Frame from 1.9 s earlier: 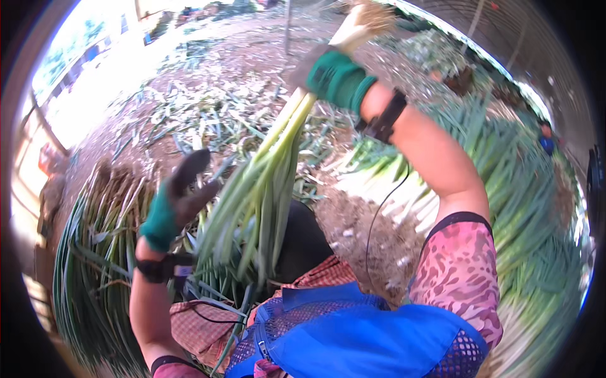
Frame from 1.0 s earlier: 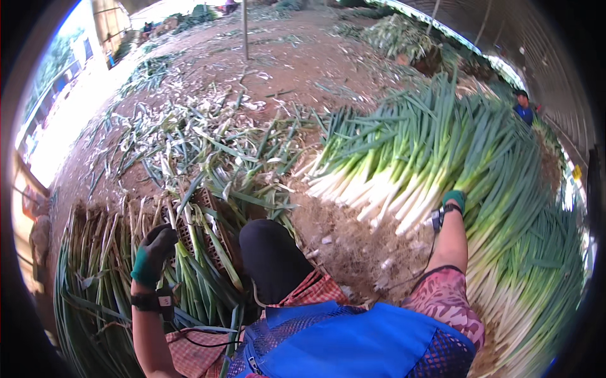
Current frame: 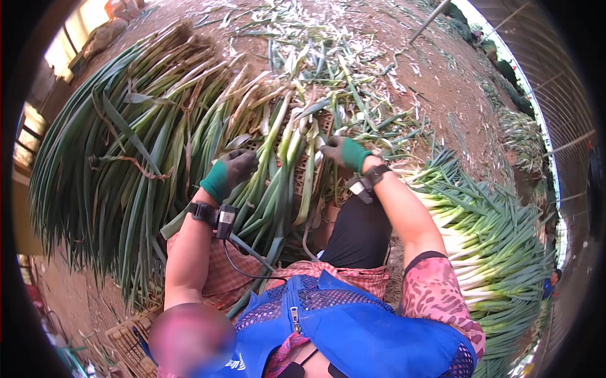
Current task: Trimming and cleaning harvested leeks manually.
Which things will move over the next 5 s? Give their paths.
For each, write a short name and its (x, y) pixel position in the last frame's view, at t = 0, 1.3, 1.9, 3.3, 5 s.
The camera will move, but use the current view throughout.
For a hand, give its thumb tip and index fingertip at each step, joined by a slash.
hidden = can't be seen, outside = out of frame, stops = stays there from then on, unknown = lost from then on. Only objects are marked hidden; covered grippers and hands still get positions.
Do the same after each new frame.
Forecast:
pair of thick leeks: (267, 165) (225, 129) (231, 153) (260, 150) (275, 175)
handful of loose leek leaves: hidden hidden hidden (284, 164) (452, 55)
left hand: (249, 153)/(255, 153) (210, 125)/(223, 126) (228, 137)/(229, 138) (258, 147)/(242, 130) (290, 178)/(291, 173)
right hand: (323, 147)/(326, 145) (266, 149)/(282, 152) (301, 121)/(301, 120) (283, 156)/(268, 160) (507, 34)/(502, 35)

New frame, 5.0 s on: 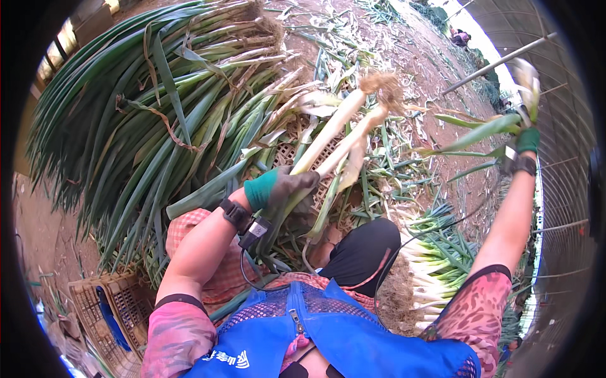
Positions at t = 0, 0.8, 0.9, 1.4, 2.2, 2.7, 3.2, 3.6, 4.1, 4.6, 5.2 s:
pair of thick leeks: (301, 181) (310, 176) (311, 178) (302, 171) (266, 154) (268, 140) (276, 140) (277, 148) (334, 197) (513, 228) (452, 330)
handful of loose leek leaves: (492, 128) (434, 135) (428, 139) (393, 138) (323, 169) (304, 157) (311, 154) (400, 98) hidden hidden hidden
left hand: (334, 194)/(333, 189) (320, 182)/(320, 179) (320, 182)/(321, 184) (315, 167)/(317, 177) (278, 139)/(280, 154) (278, 128)/(281, 145) (289, 132)/(288, 150) (295, 138)/(293, 151) (334, 206)/(332, 204) (297, 138)/(300, 140) (270, 162)/(266, 168)
right hand: (545, 126)/(541, 125) (455, 107)/(448, 105) (445, 115)/(435, 110) (412, 107)/(404, 103) (316, 148)/(324, 157) (301, 143)/(309, 139) (305, 152)/(330, 144) (407, 75)/(423, 67) (345, 170)/(334, 160) (526, 273)/(536, 266) (445, 324)/(442, 337)

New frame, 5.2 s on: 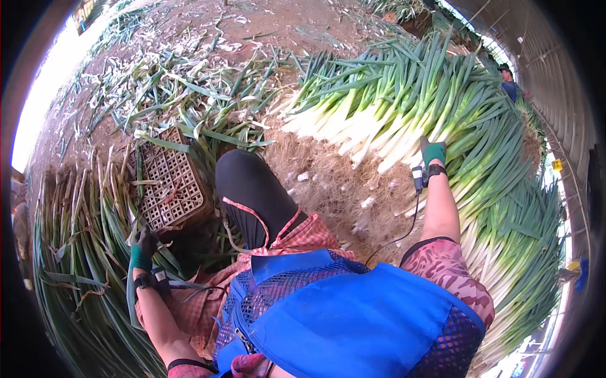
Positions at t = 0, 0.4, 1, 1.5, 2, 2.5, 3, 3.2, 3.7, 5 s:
metal air gun with hose: hidden hidden (209, 161) (179, 180) (185, 207) (189, 188) (196, 199) (183, 206) (193, 220) (186, 182)
slender leek: hidden hidden hidden hidden hidden (166, 203) (169, 210) (168, 214) (180, 219) (182, 202)
left hand: (145, 224)/(150, 228) (245, 205)/(250, 216) (224, 202)/(224, 192) (202, 238)/(194, 230) (175, 248)/(168, 257) (188, 243)/(188, 229) (181, 220)/(179, 226) (172, 223)/(177, 227) (204, 237)/(200, 236) (203, 220)/(214, 221)
right hand: (422, 137)/(437, 148) (437, 145)/(452, 152) (221, 150)/(215, 139) (181, 195)/(184, 181) (190, 225)/(193, 206) (193, 204)/(190, 198) (200, 209)/(198, 201) (194, 223)/(186, 224) (203, 235)/(199, 224) (184, 190)/(194, 181)

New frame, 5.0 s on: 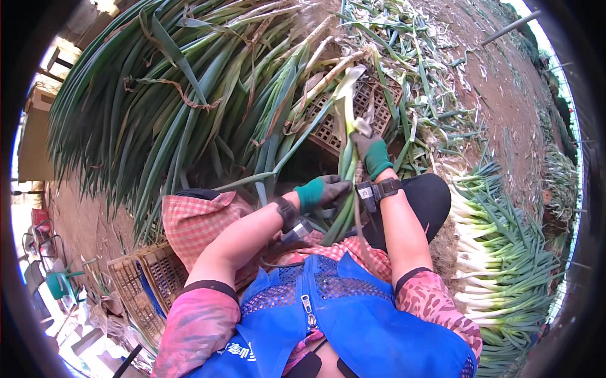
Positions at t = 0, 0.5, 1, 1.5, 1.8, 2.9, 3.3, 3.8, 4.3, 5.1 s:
metal air gun with hose: (360, 132) (340, 115) (347, 153) (357, 137) (390, 134) (341, 169) (337, 164) (355, 154) (361, 152) (363, 129)
slender leek: (349, 146) (341, 157) (325, 146) (346, 147) (371, 128) (348, 122) stops
slender leek: (303, 104) (303, 104) (303, 104) (303, 104) (303, 104) (303, 104) (319, 112) (344, 111) (340, 116) (338, 118)
left hand: (349, 181)/(349, 189) (327, 166)/(335, 178) (313, 150)/(325, 162) (328, 154)/(321, 161) (284, 142)/(274, 122) (285, 140)/(281, 114) (292, 149)/(278, 126) (321, 145)/(308, 135) (324, 157)/(329, 152) (321, 162)/(327, 164)
right hand: (353, 137)/(363, 138) (340, 122)/(351, 121) (344, 167)/(349, 162) (348, 139)/(346, 146) (376, 144)/(372, 136) (338, 184)/(345, 174) (336, 177)/(342, 174) (346, 163)/(351, 160) (352, 161)/(359, 158) (359, 134)/(368, 135)

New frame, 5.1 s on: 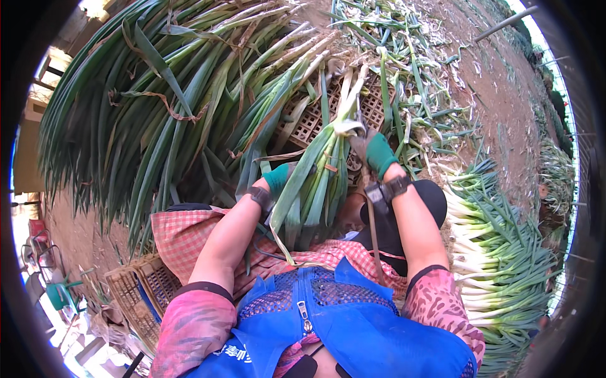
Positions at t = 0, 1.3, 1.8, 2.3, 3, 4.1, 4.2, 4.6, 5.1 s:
metal air gun with hose: (360, 134) (380, 144) (365, 175) (362, 193) (377, 116) (363, 156) (361, 157) (345, 158) (341, 149)
slender leek: (331, 137) (348, 157) (336, 156) (342, 159) (354, 157) (363, 132) stops
leafy leek: (276, 94) (276, 94) (276, 94) (276, 94) (276, 94) (323, 129) (322, 132) (329, 140) (323, 127)
left hand: (317, 169)/(322, 171) (340, 176)/(338, 169) (323, 175)/(328, 174) (336, 173)/(338, 174) (343, 181)/(344, 183) (337, 160)/(328, 156) (336, 164)/(327, 160) (336, 178)/(328, 171) (335, 158)/(333, 165)
right hand: (355, 140)/(364, 140) (369, 160)/(380, 156) (359, 180)/(371, 179) (357, 202)/(371, 198) (369, 124)/(380, 128) (354, 163)/(360, 161) (352, 164)/(359, 163) (343, 166)/(354, 165) (340, 158)/(353, 154)

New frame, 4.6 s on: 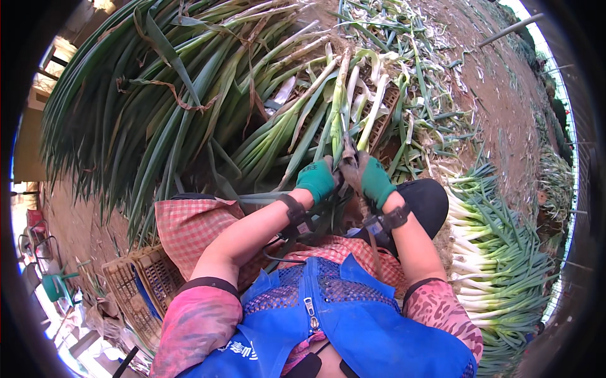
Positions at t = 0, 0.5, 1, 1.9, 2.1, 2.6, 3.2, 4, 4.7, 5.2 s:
metal air gun with hose: (347, 154) (343, 145) (357, 157) (359, 120) (355, 98) (355, 92) (380, 123) (339, 161) (331, 92) (325, 107)
leafy leek: (336, 132) (332, 122) (341, 133) (347, 135) (346, 131) (345, 128) (349, 132) stops
leafy leek: (284, 128) (284, 128) (284, 128) (284, 128) (284, 128) (284, 128) (281, 118) (317, 128) (318, 132) (326, 141)
left hand: (337, 174)/(330, 167) (337, 154)/(334, 161) (351, 171)/(341, 167) (355, 184)/(348, 177) (356, 185)/(350, 180) (356, 187)/(350, 184) (305, 125)/(296, 126) (324, 152)/(313, 151) (328, 157)/(317, 159) (337, 159)/(327, 158)
right hand: (345, 162)/(356, 161) (342, 153)/(355, 151) (354, 172)/(370, 167) (356, 130)/(371, 126) (350, 110)/(362, 110) (352, 104)/(363, 103) (380, 134)/(391, 130) (334, 174)/(344, 171) (329, 104)/(338, 106) (326, 120)/(339, 117)

